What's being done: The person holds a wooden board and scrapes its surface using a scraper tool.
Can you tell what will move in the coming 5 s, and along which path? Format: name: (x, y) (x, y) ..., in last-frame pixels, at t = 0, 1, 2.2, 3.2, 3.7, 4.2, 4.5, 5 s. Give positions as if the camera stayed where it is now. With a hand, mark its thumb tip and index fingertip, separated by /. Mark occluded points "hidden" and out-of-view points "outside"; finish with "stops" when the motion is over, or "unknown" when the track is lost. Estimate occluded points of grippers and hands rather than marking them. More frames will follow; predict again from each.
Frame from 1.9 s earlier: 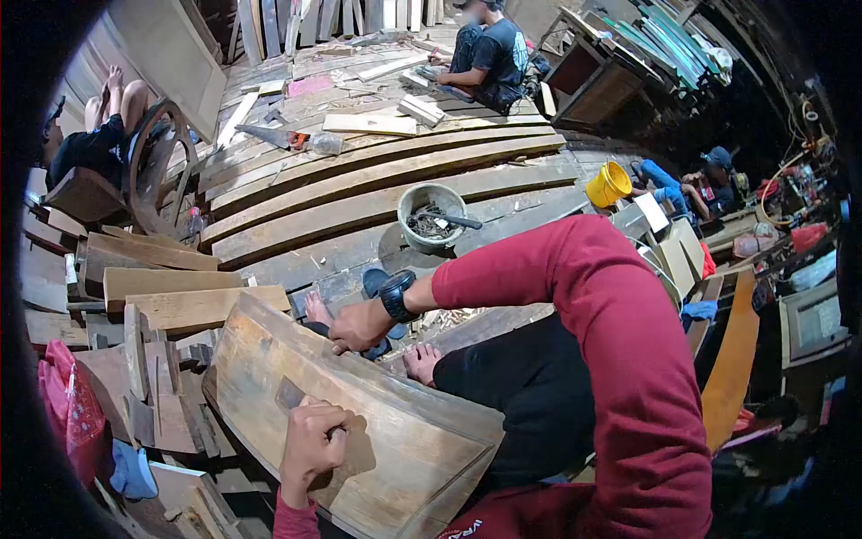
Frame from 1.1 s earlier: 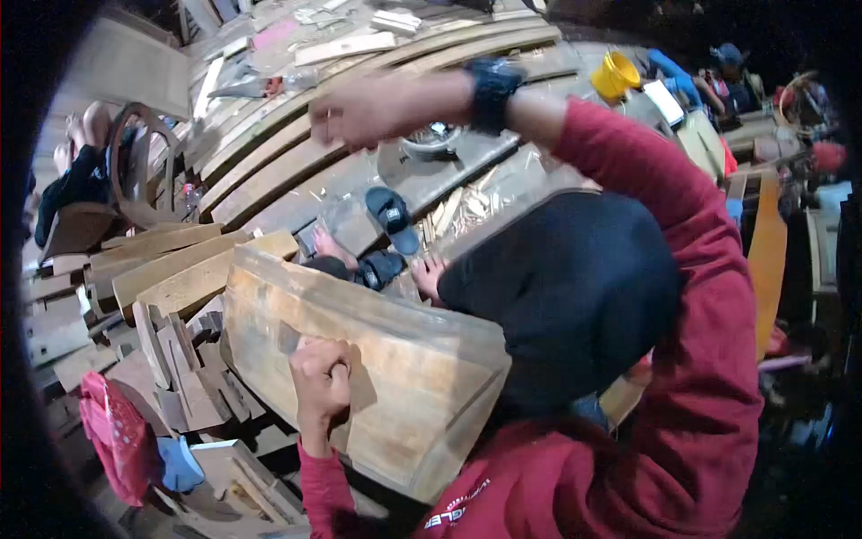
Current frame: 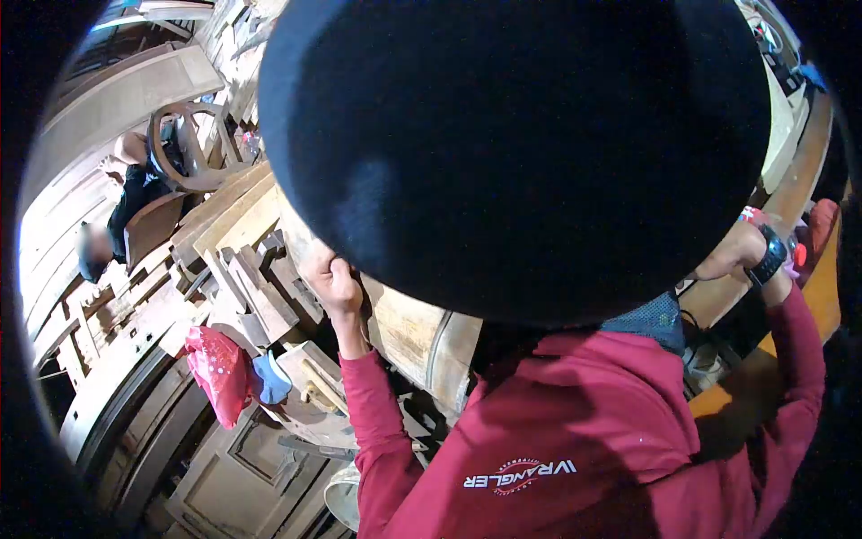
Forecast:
curved wooden board: (393, 323) (353, 262) (347, 246) (354, 251) (371, 249) (357, 252) (355, 251) (360, 238)
left hand: (341, 261)/(346, 262) (342, 271)/(344, 269) (332, 288)/(338, 279) (345, 305)/(347, 301) (338, 252)/(340, 249) (324, 271)/(325, 264) stops
right hand: (690, 274)/(673, 257) outside (311, 186)/(320, 165) (315, 186)/(316, 169) (319, 182)/(317, 170) (297, 183)/(323, 165) (312, 134)/(323, 127) (319, 110)/(332, 106)

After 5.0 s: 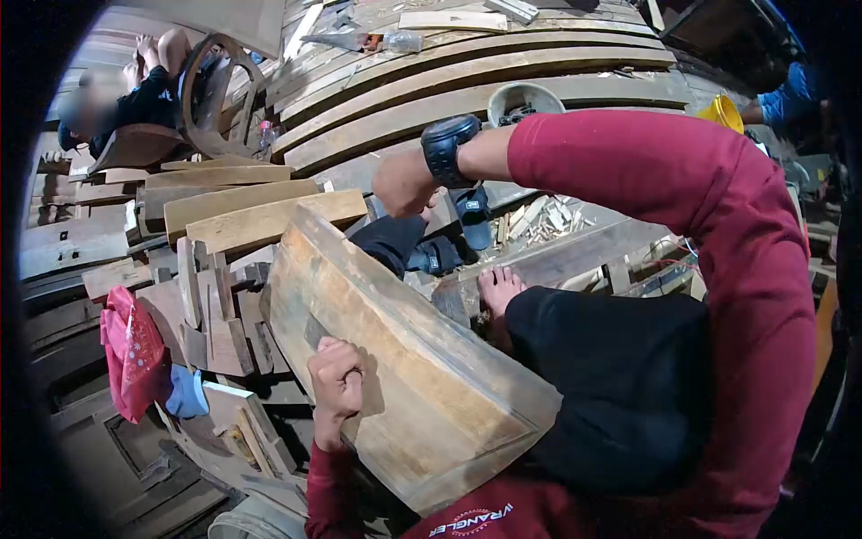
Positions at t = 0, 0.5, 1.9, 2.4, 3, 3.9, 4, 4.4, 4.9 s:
curved wooden board: (401, 364) (396, 360) (368, 358) (377, 353) (371, 361) (376, 359) stops
metal scraper: (318, 336) (310, 325) (335, 364) (292, 341) (306, 349) (331, 378) (329, 371) (315, 345) (326, 369)
left hand: (356, 374)/(356, 373) (334, 364)/(335, 365) (382, 417)/(394, 413) (358, 388)/(367, 380) (352, 395)/(360, 389) (377, 443)/(396, 441) (376, 434)/(393, 431) (378, 405)/(390, 399) (376, 428)/(383, 423)
right hand: (408, 209)/(420, 211) (407, 228)/(419, 226) (371, 300)/(396, 286) (381, 297)/(405, 283) (370, 306)/(400, 291) (381, 299)/(400, 285) (388, 297)/(403, 278) (379, 303)/(404, 285) (389, 295)/(402, 278)

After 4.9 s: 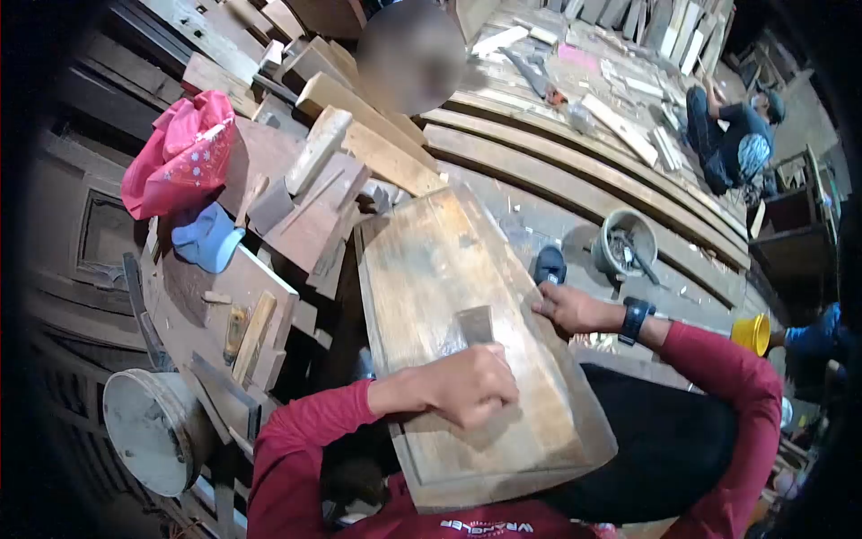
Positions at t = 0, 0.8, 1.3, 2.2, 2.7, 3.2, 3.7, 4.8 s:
metal scraper: (475, 330) (453, 287) (458, 291) (469, 295) (467, 308) (468, 298) (472, 319) (489, 369)
left hand: (491, 404)/(497, 402) (477, 359)/(490, 359) (478, 351)/(495, 351) (490, 359)/(505, 357) (486, 366)/(499, 369) (493, 363)/(506, 362) (490, 386)/(503, 388) (498, 455)/(501, 449)

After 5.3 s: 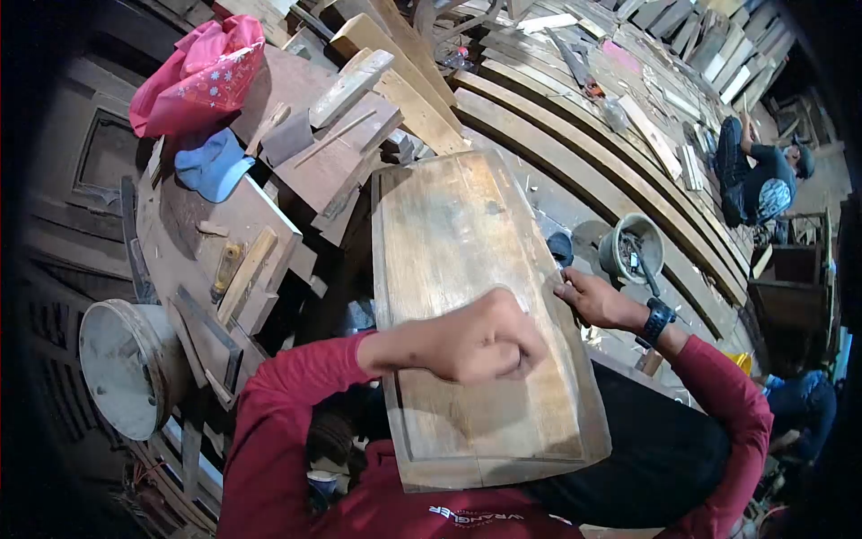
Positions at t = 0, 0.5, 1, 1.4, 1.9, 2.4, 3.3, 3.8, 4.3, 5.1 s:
metal scraper: (501, 342) (500, 336) (510, 394) (508, 356) (478, 373) (475, 379) (501, 295) (512, 312) (500, 303) (466, 266)
left hand: (501, 372)/(492, 370) (527, 424)/(522, 418) (520, 494)/(513, 487) (530, 448)/(525, 442) (497, 469)/(495, 459) (496, 476)/(486, 470) (513, 368)/(509, 366) (518, 403)/(524, 402) (499, 385)/(494, 380) (500, 333)/(491, 331)

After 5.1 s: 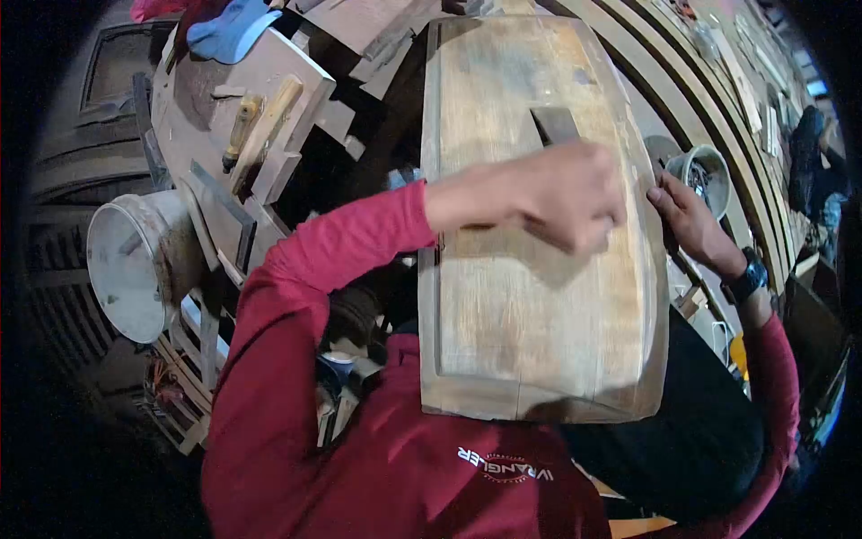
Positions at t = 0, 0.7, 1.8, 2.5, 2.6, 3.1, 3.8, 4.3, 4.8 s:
curved wooden board: (543, 222) (544, 222) (553, 211) stops
metal scraper: (556, 131) (562, 139) (599, 241) (600, 221) (590, 213) (583, 154) (586, 141) (607, 225) (581, 135)
left hand: (588, 231)/(576, 224) (592, 247)/(578, 238) (554, 369)/(556, 353) (558, 343)/(573, 342) (553, 328)/(565, 327) (571, 275)/(576, 259) (575, 287)/(580, 278) (577, 331)/(585, 332) (588, 256)/(589, 248)
right hand: (651, 188)/(639, 183) (654, 191)/(646, 183) (655, 194)/(655, 194) (655, 198)/(654, 202) (654, 196)/(655, 199) (655, 192)/(655, 195) (650, 198)/(655, 200) (646, 194)/(643, 188) (649, 199)/(645, 196)

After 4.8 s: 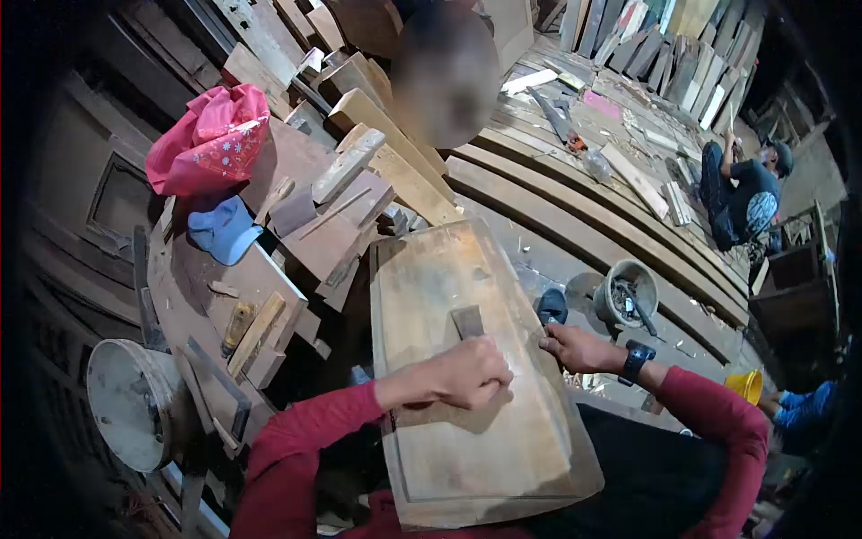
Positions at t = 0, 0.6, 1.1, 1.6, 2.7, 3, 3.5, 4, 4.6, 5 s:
metal scraper: (469, 325) (484, 345) (481, 348) (492, 367) (497, 366) (499, 392) (475, 344) (493, 394) (467, 328) (470, 360)
left hand: (492, 399)/(491, 393) (494, 419)/(497, 418) (491, 419)/(501, 417) (486, 442)/(500, 443) (490, 441)/(492, 436) (482, 473)/(485, 468) (490, 417)/(488, 413) (488, 474)/(489, 468) (489, 393)/(492, 392) (490, 426)/(488, 421)

